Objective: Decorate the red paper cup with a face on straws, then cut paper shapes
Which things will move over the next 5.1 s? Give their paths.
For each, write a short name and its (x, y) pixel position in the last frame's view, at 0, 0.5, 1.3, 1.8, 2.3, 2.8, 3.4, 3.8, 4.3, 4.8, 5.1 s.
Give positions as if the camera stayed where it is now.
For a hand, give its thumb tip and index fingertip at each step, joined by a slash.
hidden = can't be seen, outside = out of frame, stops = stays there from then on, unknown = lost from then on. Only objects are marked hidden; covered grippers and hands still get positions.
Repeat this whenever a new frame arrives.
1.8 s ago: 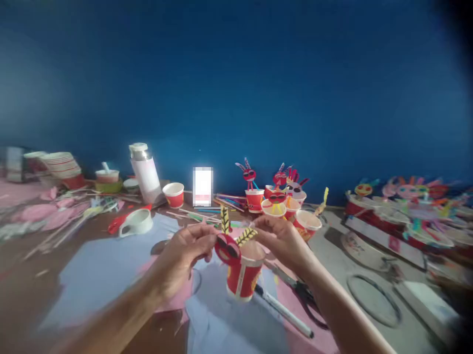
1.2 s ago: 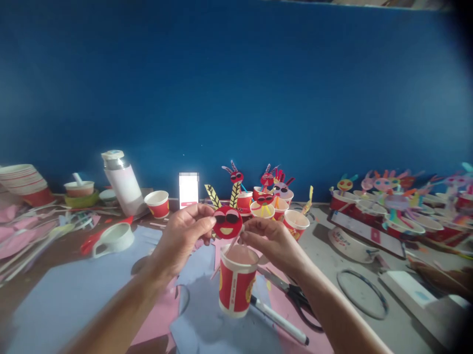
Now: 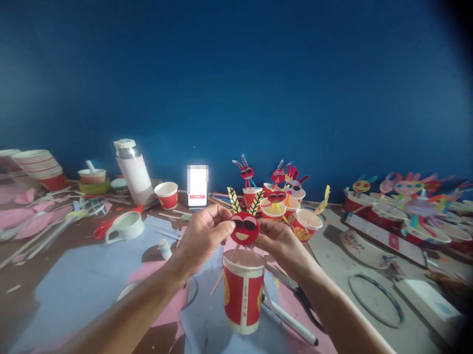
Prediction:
red paper cup with a face on straws: (243, 281) (243, 284) (239, 293) (232, 291) (236, 290) (238, 288) (242, 288) (241, 286) (239, 286) (238, 281) (240, 285)
left hand: (236, 223)/(232, 221) (240, 224)/(233, 224) (236, 226)/(232, 225) (236, 222)/(231, 223) (236, 227)/(234, 226) (238, 224)/(236, 223) (242, 230)/(244, 231) (243, 230)/(244, 235) (241, 232)/(241, 234) (240, 230)/(242, 230) (242, 230)/(245, 229)
right hand: (245, 233)/(239, 231) (245, 236)/(239, 233) (244, 235)/(237, 236) (258, 220)/(242, 239) (240, 235)/(237, 235) stops

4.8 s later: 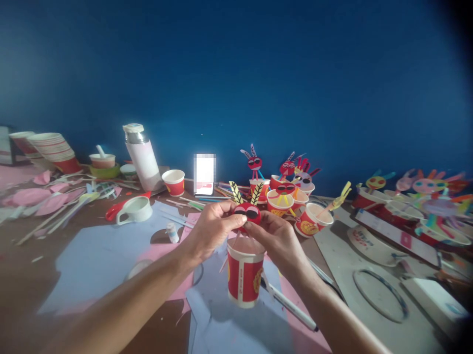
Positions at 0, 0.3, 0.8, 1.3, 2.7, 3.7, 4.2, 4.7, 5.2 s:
red paper cup with a face on straws: (245, 265) (246, 270) (254, 272) (248, 281) (250, 256) (253, 261) (251, 249) (254, 250) (253, 253)
left hand: (249, 218)/(251, 218) (250, 217)/(253, 217) (237, 207)/(254, 210) (255, 229)/(260, 223) (253, 216)/(254, 209) (253, 212)/(251, 214) (245, 206)/(247, 204) stops
right hand: (246, 221)/(243, 217) (247, 221)/(242, 218) (262, 218)/(260, 217) (262, 223)/(259, 218) (256, 216)/(250, 212) (254, 215)/(249, 215) (254, 216)/(249, 210) (266, 209)/(256, 222) (267, 211)/(256, 213)

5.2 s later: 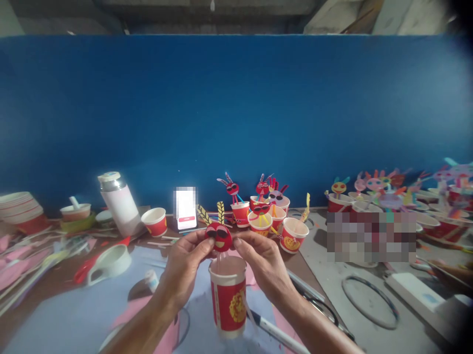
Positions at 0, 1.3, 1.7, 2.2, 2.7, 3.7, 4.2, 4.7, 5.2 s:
red paper cup with a face on straws: (228, 289) (217, 298) (219, 301) (221, 307) (226, 301) (218, 296) (222, 296) (222, 294) (226, 296)
left hand: (217, 237)/(220, 233) (219, 245)/(219, 246) (220, 246)/(219, 247) (222, 246)/(221, 247) (223, 244)/(223, 247) (218, 242)/(216, 248) (220, 243)/(220, 247) (219, 242)/(218, 244) (218, 245)/(224, 237)
right hand: (237, 241)/(228, 244) (227, 249)/(225, 248) (228, 248)/(227, 251) (229, 246)/(228, 250) (232, 241)/(231, 246) (228, 244)/(227, 243) (230, 245)/(232, 251) (230, 244)/(235, 250) (230, 246)/(236, 251)

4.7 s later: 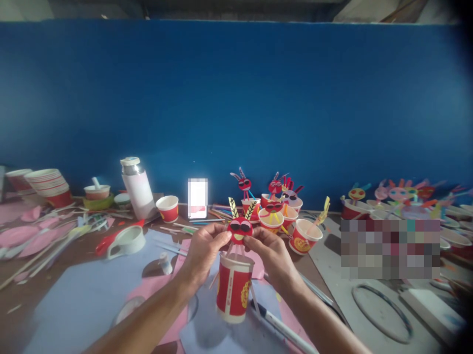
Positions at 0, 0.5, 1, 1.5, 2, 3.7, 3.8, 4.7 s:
red paper cup with a face on straws: (235, 281) (239, 284) (238, 289) (229, 291) (222, 278) (205, 230) (208, 230) (206, 225)
black-handled scissors: (321, 299) (321, 299) (321, 299) (321, 299) hidden hidden hidden (237, 203)
left hand: (234, 233)/(232, 235) (233, 235)/(239, 229) (240, 242)/(240, 240) (233, 235)/(234, 237) (225, 224)/(223, 224) (196, 181)/(198, 188) (201, 181)/(203, 187) (202, 179)/(202, 186)
right hand: (245, 236)/(248, 242) (245, 237)/(250, 243) (237, 246)/(243, 251) (239, 243)/(239, 241) (241, 238)/(239, 241) unknown

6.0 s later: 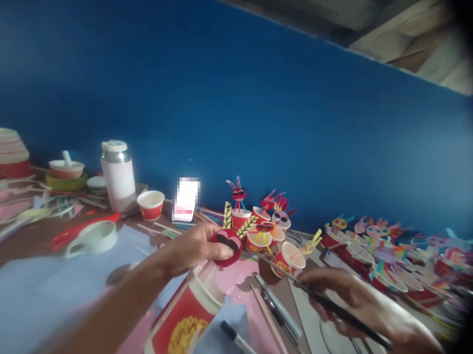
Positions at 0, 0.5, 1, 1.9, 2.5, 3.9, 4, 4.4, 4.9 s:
red paper cup with a face on straws: (191, 310) outside outside outside outside outside outside outside outside
black-handled scissors: (303, 287) outside outside outside outside outside outside outside outside
left hand: (237, 254)/(238, 256) (200, 343)/(204, 344) outside outside outside outside outside outside outside
right hand: (326, 324)/(298, 287) outside unknown

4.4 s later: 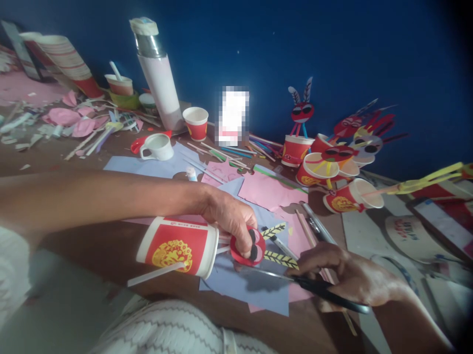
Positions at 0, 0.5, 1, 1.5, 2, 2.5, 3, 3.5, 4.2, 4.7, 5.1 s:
red paper cup with a face on straws: (186, 248) (187, 246) (189, 245) (189, 246) (189, 246) (191, 244) (199, 241) (224, 233) (253, 229) (254, 225) (263, 201)
black-handled scissors: (298, 280) (297, 276) (296, 272) (296, 273) (296, 274) (295, 272) (289, 279) (347, 236) (340, 170) (342, 171) (382, 165)
left hand: (247, 260)/(252, 263) (248, 251)/(251, 253) (248, 246)/(253, 253) (248, 246)/(254, 253) (247, 247)/(246, 248) (246, 244)/(249, 248) (254, 227)/(254, 228) (271, 193)/(267, 194) (305, 202)/(296, 203) (307, 197)/(306, 182) (294, 144)/(296, 151)
right hand: (319, 312)/(289, 277) (318, 311)/(286, 275) (313, 306)/(283, 271) (311, 303)/(284, 270) (311, 305)/(284, 271) (307, 298)/(283, 269) (311, 300)/(284, 274) (351, 264)/(322, 231) (306, 192)/(310, 166) (297, 188)/(317, 166) (336, 171)/(342, 162)

